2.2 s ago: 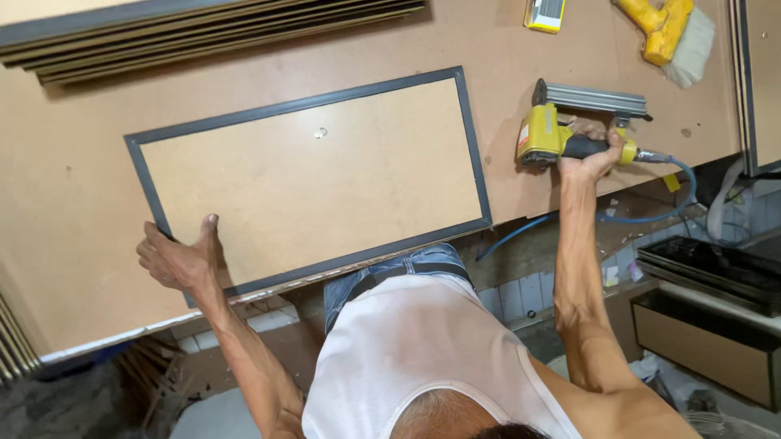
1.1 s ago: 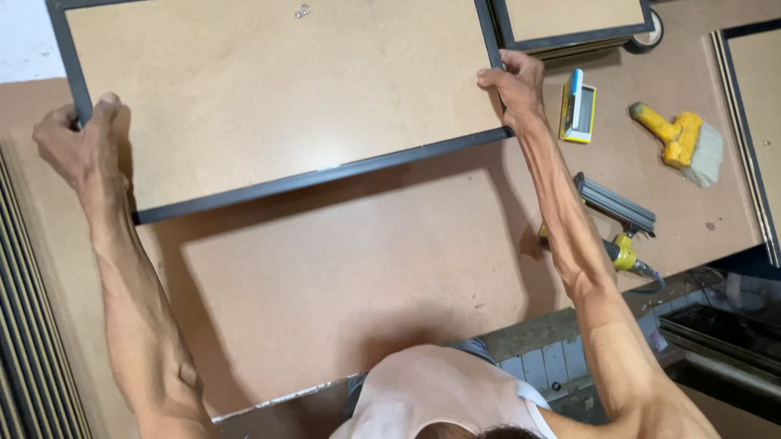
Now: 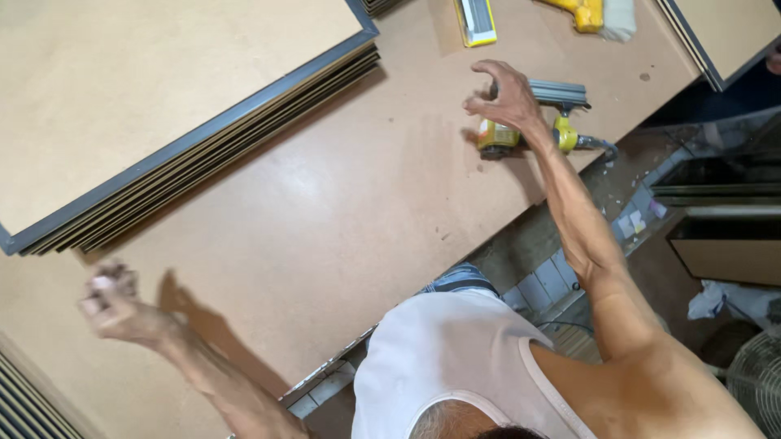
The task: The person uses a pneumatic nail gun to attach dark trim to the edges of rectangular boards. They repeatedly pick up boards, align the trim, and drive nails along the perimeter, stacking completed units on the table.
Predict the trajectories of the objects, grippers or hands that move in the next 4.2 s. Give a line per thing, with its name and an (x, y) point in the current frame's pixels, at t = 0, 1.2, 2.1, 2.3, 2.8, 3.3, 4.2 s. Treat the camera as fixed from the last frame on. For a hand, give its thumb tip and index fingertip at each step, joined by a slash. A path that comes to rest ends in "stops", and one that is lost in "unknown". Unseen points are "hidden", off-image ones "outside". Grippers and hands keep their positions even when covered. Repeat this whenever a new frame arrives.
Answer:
small yellow and white nail box: (476, 21) (471, 20) (517, 16) stops
left hand: (105, 270)/(108, 264) outside outside outside outside outside outside/(371, 17)
right hand: (464, 105)/(473, 61) (480, 30)/outside outside outside outside outside outside

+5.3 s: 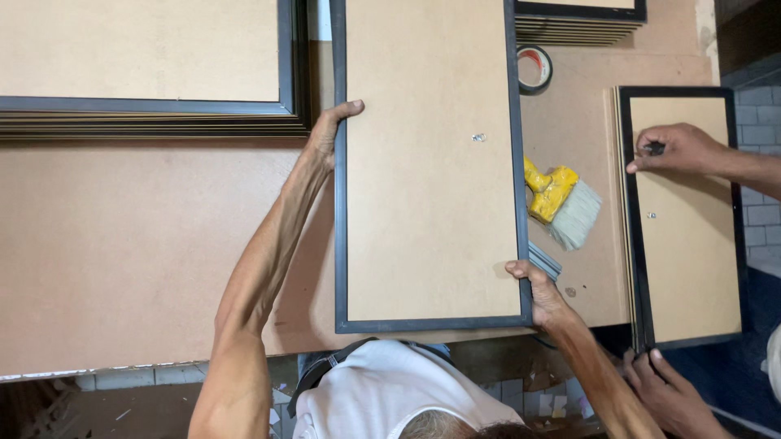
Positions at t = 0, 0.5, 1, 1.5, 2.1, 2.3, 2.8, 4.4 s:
bundle of dark-trimmed boards: (430, 146) (442, 174) (280, 226) (135, 317) (181, 258) (195, 246) (158, 262) (185, 260)
left hand: (358, 106)/(366, 110) (359, 133)/(358, 134) (139, 269)/(149, 258) (51, 389)/(79, 347) (171, 333)/(190, 321) (173, 370)/(196, 363) outside/(1, 280) outside
right hand: (511, 274)/(502, 272) (512, 302)/(513, 304) (448, 282)/(445, 271) (327, 270)/(327, 246) (311, 197)/(324, 182) (310, 183)/(317, 157) (351, 279)/(365, 257) unknown

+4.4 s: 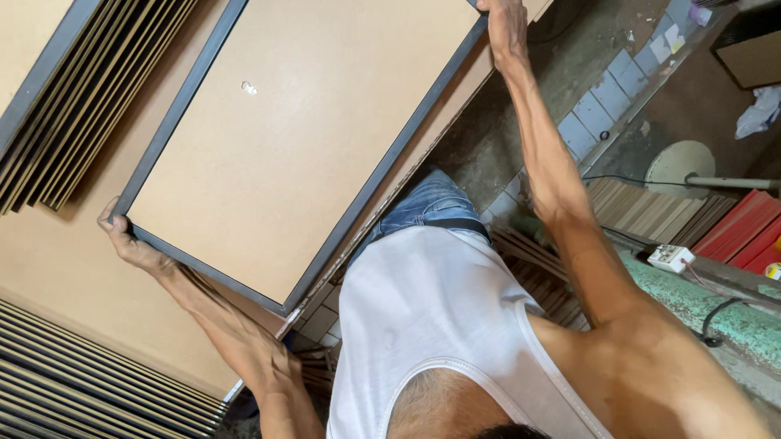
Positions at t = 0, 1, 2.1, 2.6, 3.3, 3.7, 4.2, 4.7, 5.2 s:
left hand: (151, 250)/(146, 242) (178, 246)/(167, 235) outside outside outside outside outside outside/(438, 17) outside

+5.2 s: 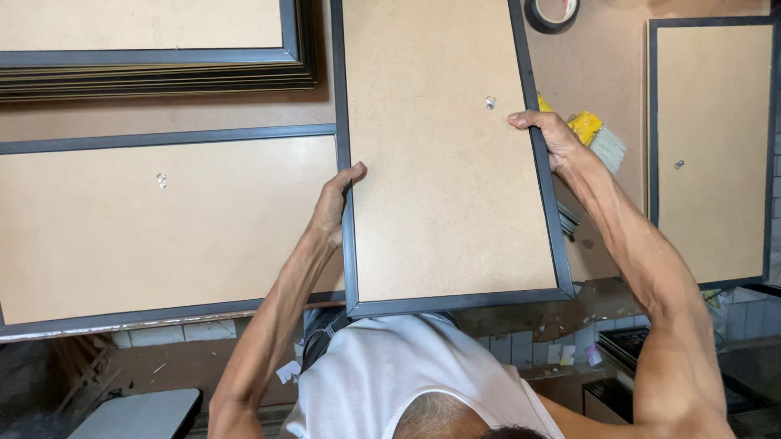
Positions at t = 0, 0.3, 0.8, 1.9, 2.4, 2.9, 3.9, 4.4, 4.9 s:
bundle of dark-trimmed boards: (442, 128) (456, 126) (490, 107) (197, 191) (208, 193) (167, 244) (165, 222) (190, 218) (197, 214)
left hand: (363, 169)/(377, 175) (393, 174)/(376, 174) (399, 200)/(366, 172) (249, 275)/(254, 268) (271, 266)/(276, 261) (226, 371)/(217, 346) outside/(33, 118) outside/(22, 131) outside/(4, 222)
right hand: (515, 121)/(509, 119) (540, 126)/(547, 133) (599, 112)/(604, 119) (214, 106)/(218, 96) (207, 113)/(225, 106) (217, 50)/(214, 23) (419, 310)/(424, 272) (426, 258)/(415, 250) (414, 232)/(393, 226)

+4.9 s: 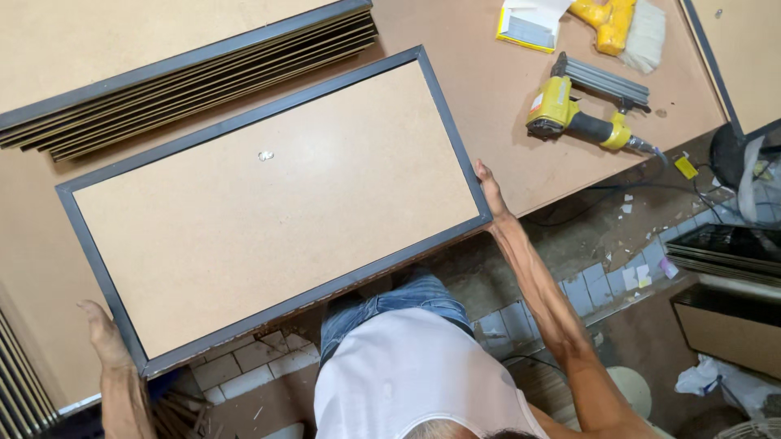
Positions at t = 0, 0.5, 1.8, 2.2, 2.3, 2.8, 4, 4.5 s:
yellow pneumatic nail gun: (583, 110) (583, 110) (583, 110) (590, 118) (591, 120) (601, 132) (442, 168) (394, 116)
left hand: (81, 302)/(109, 276) (251, 155)/(223, 114) (411, 206)/(413, 152) (429, 245)/(442, 183) (430, 245)/(442, 183) (425, 221)/(420, 151) (369, 226)/(362, 180) (350, 186)/(343, 140)
right hand: (478, 162)/(453, 169) (442, 234)/(442, 210) (618, 122)/(591, 133) unknown

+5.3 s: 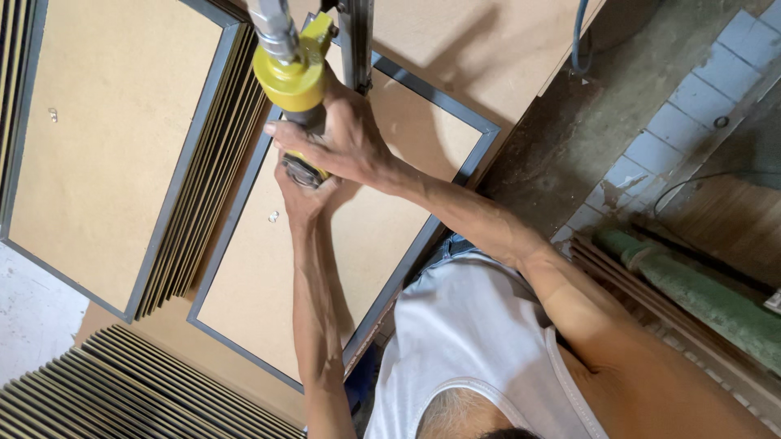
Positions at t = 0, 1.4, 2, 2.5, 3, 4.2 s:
yellow pneumatic nail gun: (315, 91) (358, 58) (336, 60) (297, 180) (260, 204) (198, 254)
bundle of dark-trimmed boards: (332, 232) (359, 242) (360, 242) (351, 240) (350, 232) (305, 245)
left hand: (343, 171)/(318, 136) (272, 214)/(251, 205) (269, 207)/(256, 204) (262, 222)/(242, 215) (260, 220)/(256, 215) (318, 343)/(305, 342)
right hand: (279, 138)/(292, 82) (380, 75)/(378, 60) (351, 57)/(348, 43) (318, 194)/(310, 182) (284, 217)/(270, 198) (208, 252)/(202, 250)

